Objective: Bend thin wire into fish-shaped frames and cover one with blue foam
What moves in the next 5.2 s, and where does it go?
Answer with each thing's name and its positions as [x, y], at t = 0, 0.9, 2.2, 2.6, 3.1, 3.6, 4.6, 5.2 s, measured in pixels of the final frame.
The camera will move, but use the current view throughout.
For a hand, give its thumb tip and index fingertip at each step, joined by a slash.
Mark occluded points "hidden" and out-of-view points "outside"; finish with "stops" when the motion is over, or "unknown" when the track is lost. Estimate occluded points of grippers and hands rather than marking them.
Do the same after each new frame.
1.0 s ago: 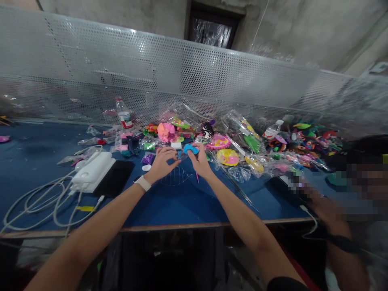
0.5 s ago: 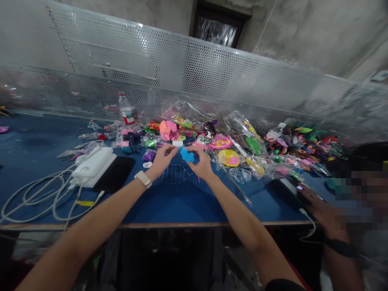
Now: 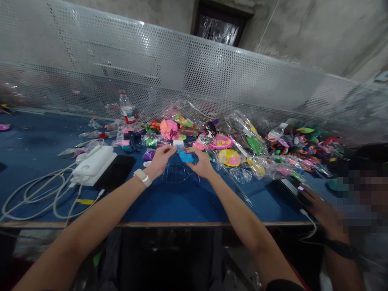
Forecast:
blue foam clay: [187, 157] [189, 151] [207, 149] [192, 158] [193, 159] [195, 159] [199, 157] [201, 157]
left hand: [178, 147]/[175, 153] [177, 148]/[182, 144] [180, 157]/[182, 143] [180, 156]/[184, 148] [180, 152]/[181, 152] stops
right hand: [185, 161]/[186, 154] [185, 154]/[185, 149] [202, 149]/[201, 140] [184, 157]/[184, 154] [186, 155]/[183, 155] [187, 155]/[183, 154] [189, 153]/[185, 154] [191, 152]/[187, 154]

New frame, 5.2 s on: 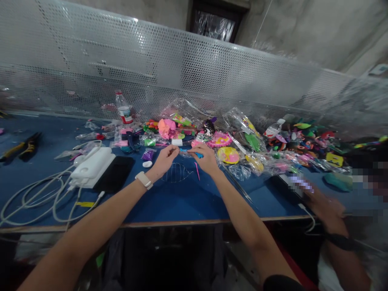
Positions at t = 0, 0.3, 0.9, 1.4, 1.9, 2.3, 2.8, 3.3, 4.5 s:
blue foam clay: [199, 155] [199, 158] [195, 158] [197, 157] [200, 149] [181, 154] [187, 150] [193, 147] [188, 160]
left hand: [179, 149]/[179, 152] [181, 150]/[181, 155] [185, 158]/[183, 161] [181, 152]/[180, 156] [179, 149]/[177, 154] [180, 150]/[179, 153] [179, 157]/[181, 148] [180, 155]/[180, 154] [189, 166]/[188, 155]
right hand: [190, 151]/[186, 153] [191, 153]/[185, 156] [188, 155]/[183, 156] [189, 154]/[185, 157] [195, 151]/[190, 143] [178, 160]/[173, 146] [186, 149]/[182, 141] [190, 148]/[194, 142] [188, 147]/[182, 149]

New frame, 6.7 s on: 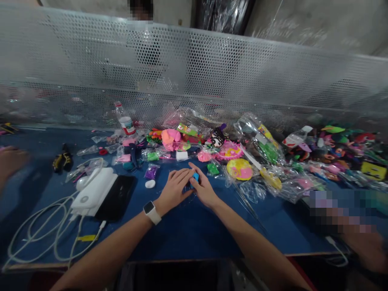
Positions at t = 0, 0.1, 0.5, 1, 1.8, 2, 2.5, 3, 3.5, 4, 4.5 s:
blue foam clay: [196, 176] [196, 177] [193, 185] [190, 173] [182, 175] [187, 175] [183, 181] [186, 179] [187, 182] [184, 187] [183, 189]
fish-shaped wire frame: [181, 194] [181, 194] [181, 194] [181, 194] [182, 185] [184, 186] [184, 189] [187, 189] [189, 192] [186, 199] [184, 198]
left hand: [193, 187]/[195, 170] [192, 186]/[197, 173] [189, 185]/[190, 183] [177, 183]/[182, 169] [182, 180]/[179, 176] [184, 185]/[181, 173] [187, 182]/[186, 174] [193, 186]/[189, 178] [189, 180]/[187, 179] [187, 181]/[181, 190] [189, 183]/[177, 192]
right hand: [189, 177]/[187, 163] [188, 177]/[187, 163] [183, 186]/[179, 174] [190, 177]/[185, 168] [186, 177]/[180, 168] [188, 179]/[176, 177] [190, 182]/[177, 171] [188, 174]/[189, 167] [190, 177]/[192, 163] [188, 179]/[188, 170] [188, 179]/[186, 172]

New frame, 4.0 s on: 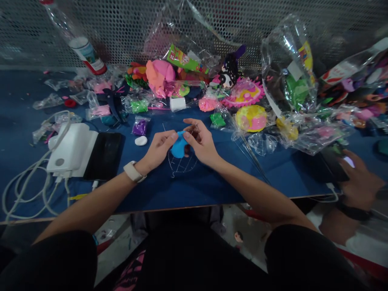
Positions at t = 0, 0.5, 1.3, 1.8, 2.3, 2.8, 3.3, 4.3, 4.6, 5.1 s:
blue foam clay: [179, 145] [178, 147] [178, 148] [179, 149] [180, 148] [179, 145] [182, 143] [184, 137] stops
fish-shaped wire frame: [182, 158] [180, 157] [181, 157] [181, 158] [181, 158] [182, 156] [182, 155] [184, 150] stops
left hand: [183, 136]/[176, 148] [185, 139]/[171, 150] [181, 133]/[170, 148] [184, 136]/[181, 142] [184, 137]/[178, 142] [181, 134]/[174, 147] [185, 139]/[167, 150] [187, 145]/[180, 151] [186, 146]/[178, 151] [188, 150]/[177, 153]
right hand: [183, 134]/[184, 122] [184, 135]/[181, 125] [183, 135]/[183, 129] [181, 133]/[183, 128] [183, 131]/[184, 128] [184, 135]/[189, 124] [180, 137]/[182, 135] [182, 139]/[185, 133] [183, 138]/[187, 133] [181, 142]/[186, 133]

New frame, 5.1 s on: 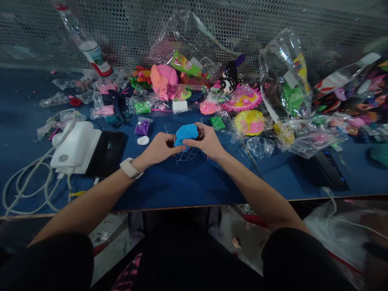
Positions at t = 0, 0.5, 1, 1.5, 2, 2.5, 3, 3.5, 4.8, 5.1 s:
left hand: [189, 149]/[178, 153] [184, 136]/[179, 139] [182, 134]/[178, 134] [184, 137]/[180, 140] [186, 138]/[173, 148] [186, 140]/[177, 146] [183, 135]/[181, 135] [181, 135]/[181, 133] [183, 136]/[179, 133] [186, 137]/[183, 131]
right hand: [183, 141]/[187, 133] [182, 144]/[186, 130] [182, 145]/[186, 131] [181, 145]/[186, 131] [182, 144]/[187, 132] [183, 141]/[189, 132] [184, 141]/[189, 130] [184, 139]/[190, 130] [187, 130]/[186, 134] [187, 131]/[186, 134]

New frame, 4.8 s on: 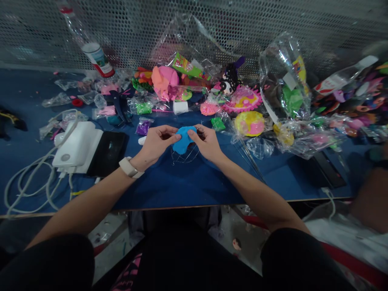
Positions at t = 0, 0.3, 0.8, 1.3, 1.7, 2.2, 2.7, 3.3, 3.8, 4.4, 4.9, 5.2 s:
blue foam clay: [184, 139] [183, 138] [180, 144] [179, 141] [176, 145] [175, 143] [174, 143] [174, 143] [175, 140] [177, 138] stops
left hand: [184, 136]/[180, 133] [187, 138]/[184, 132] [186, 137]/[183, 137] [182, 131]/[179, 136] [183, 132]/[182, 141] [181, 130]/[176, 141] [178, 126]/[177, 136] [168, 120]/[176, 124] [168, 124]/[179, 126] [166, 119]/[171, 125] [175, 131]/[178, 116] [177, 134]/[180, 121]

